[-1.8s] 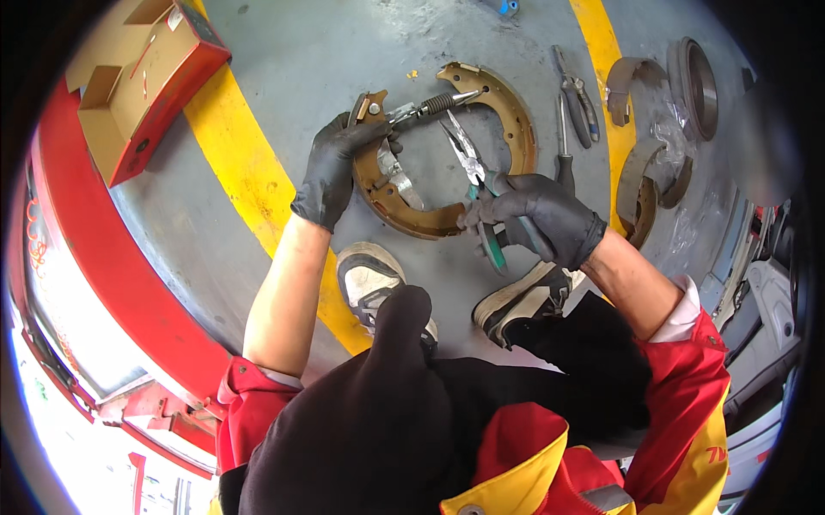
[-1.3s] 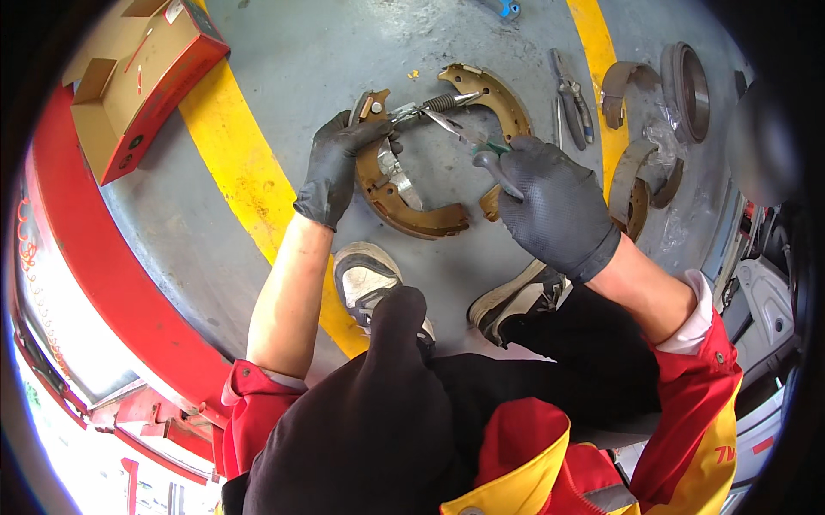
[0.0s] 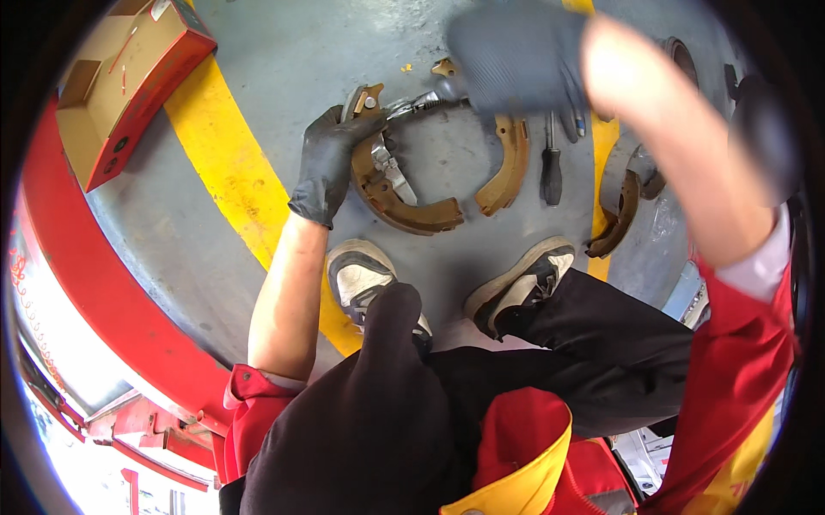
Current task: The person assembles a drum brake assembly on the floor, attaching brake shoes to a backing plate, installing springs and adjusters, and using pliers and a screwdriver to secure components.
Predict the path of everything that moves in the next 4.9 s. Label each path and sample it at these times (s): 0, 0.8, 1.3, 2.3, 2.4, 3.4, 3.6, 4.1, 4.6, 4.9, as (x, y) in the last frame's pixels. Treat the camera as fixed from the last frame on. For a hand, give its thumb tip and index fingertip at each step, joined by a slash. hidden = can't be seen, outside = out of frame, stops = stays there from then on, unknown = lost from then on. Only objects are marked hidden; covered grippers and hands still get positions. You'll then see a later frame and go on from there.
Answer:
green-handled needle-nose pliers: (451, 90) (481, 129) (467, 172) (466, 160) (466, 160) (465, 154) (462, 157) (461, 153) (468, 146) (461, 154)
left hand: (374, 118)/(371, 117) (385, 116)/(381, 114) (382, 110)/(390, 112) (378, 108)/(388, 110) (378, 108)/(388, 110) (377, 104)/(389, 108) (377, 105)/(390, 108) (377, 105)/(388, 109) (379, 111)/(381, 114) (382, 108)/(388, 114)
right hand: (470, 92)/(491, 83) (509, 182)/(494, 144) (496, 224)/(467, 191) (497, 196)/(467, 163) (497, 196)/(467, 164) (488, 183)/(464, 165) (496, 199)/(459, 163) (477, 187)/(458, 163) (500, 187)/(465, 171) (472, 192)/(460, 186)

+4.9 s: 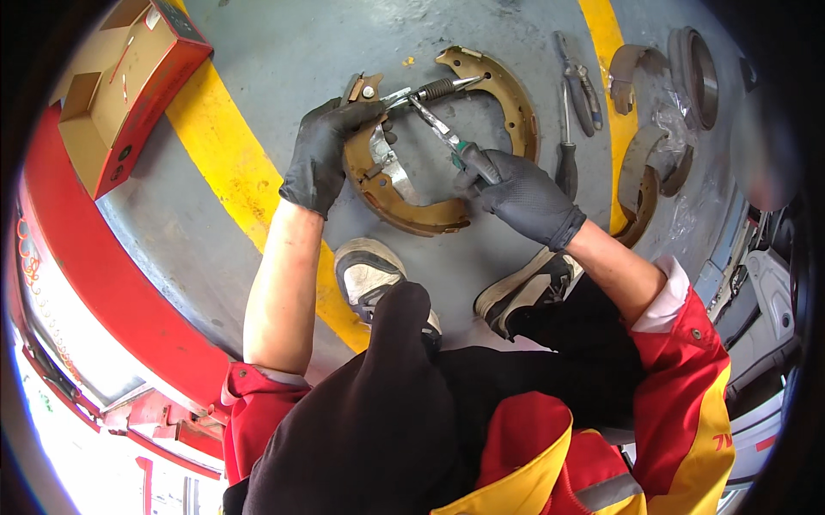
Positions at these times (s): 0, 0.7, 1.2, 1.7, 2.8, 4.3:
right hand: (472, 186)/(460, 181) (476, 189)/(455, 178) (468, 185)/(454, 181) (465, 187)/(453, 184) (480, 189)/(469, 187) (410, 101)/(401, 99)

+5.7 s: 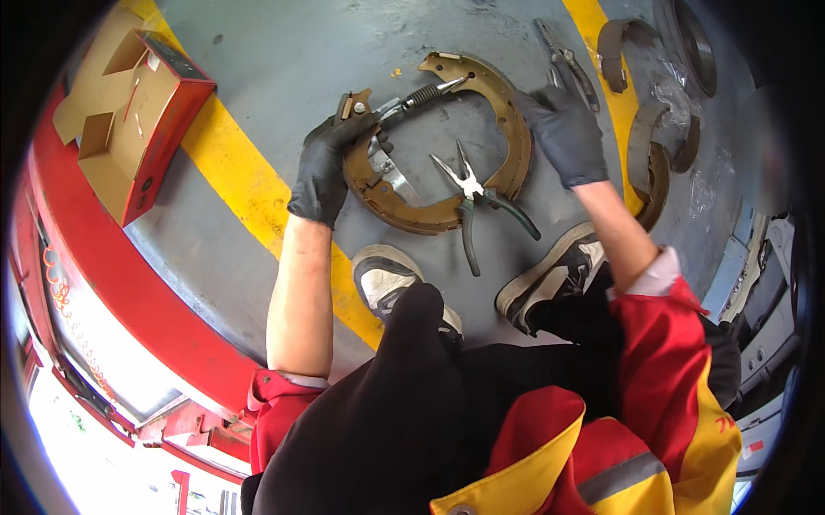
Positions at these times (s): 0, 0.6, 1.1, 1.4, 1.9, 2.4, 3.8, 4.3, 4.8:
green-handled needle-nose pliers: (474, 193) (470, 192) (483, 216) (483, 216) (483, 216) (483, 216) (486, 214) (469, 186) (459, 143)
black-handled flathead screwdriver: (563, 130) (563, 130) (568, 126) (526, 34) (375, 26) (368, 28) (587, 213) stops
right hand: (499, 116)/(505, 102) (487, 204)/(482, 185) (570, 163)/(574, 149) (600, 38)/(557, 2) outside outside (500, 250)/(503, 205) (500, 213)/(468, 223) (481, 178)/(475, 155)

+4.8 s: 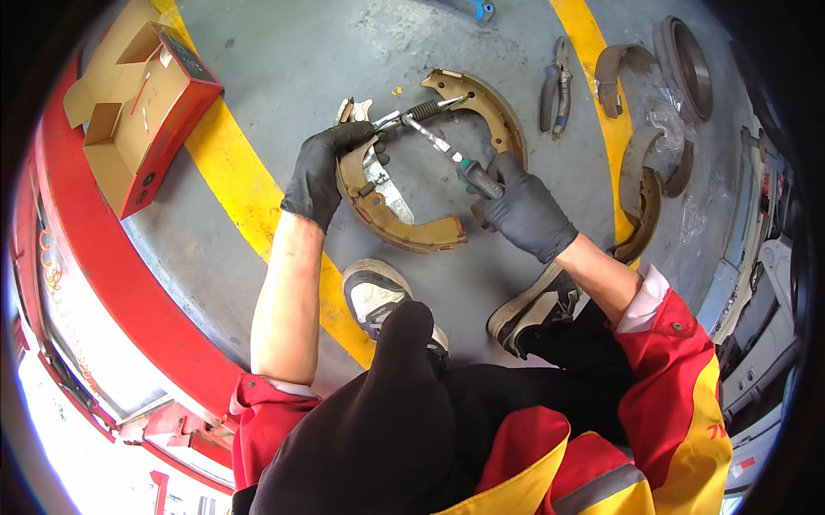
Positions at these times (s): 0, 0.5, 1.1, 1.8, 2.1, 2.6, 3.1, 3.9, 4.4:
green-handled needle-nose pliers: (460, 162) (453, 181) (448, 168) (454, 157) (459, 166) (451, 169) (456, 162) (447, 171) (458, 164)
right hand: (479, 198)/(475, 175) (461, 209)/(457, 216) (454, 199)/(444, 197) (464, 170)/(449, 174) (480, 206)/(461, 195) (473, 207)/(445, 185) (481, 190)/(459, 179) (465, 213)/(445, 199) (482, 186)/(455, 169)

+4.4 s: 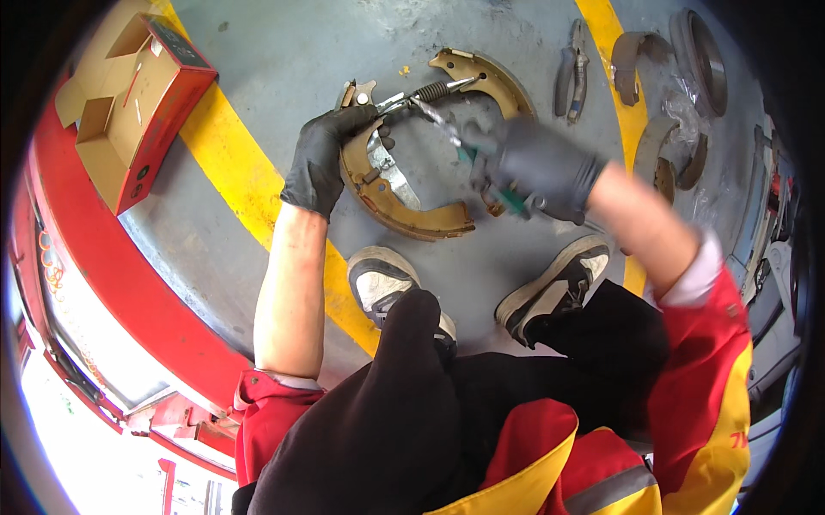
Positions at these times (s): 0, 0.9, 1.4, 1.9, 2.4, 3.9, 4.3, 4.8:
green-handled needle-nose pliers: (465, 148) (457, 151) (456, 152) (467, 129) (457, 151) stops
right hand: (491, 172)/(463, 154) (484, 194)/(460, 182) (473, 191)/(460, 188) (511, 152)/(489, 164) (481, 194)/(461, 185) (476, 201)/(462, 193) (472, 198)/(463, 199) (472, 199)/(456, 185)

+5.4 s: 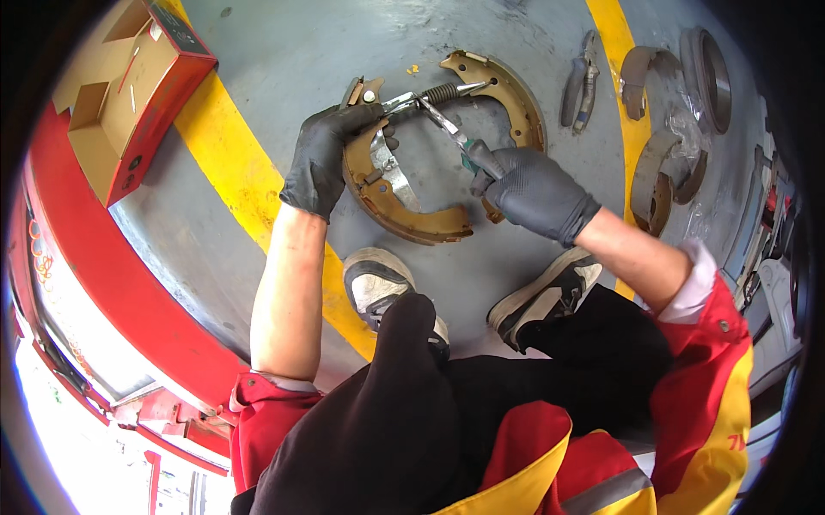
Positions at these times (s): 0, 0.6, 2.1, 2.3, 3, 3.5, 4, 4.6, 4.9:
right hand: (481, 183)/(481, 189) (484, 202)/(453, 173) (488, 185)/(477, 183) (499, 171)/(487, 175) (474, 196)/(458, 189) (492, 175)/(466, 165) (476, 198)/(464, 194) (490, 168)/(478, 166) (478, 188)/(476, 188)

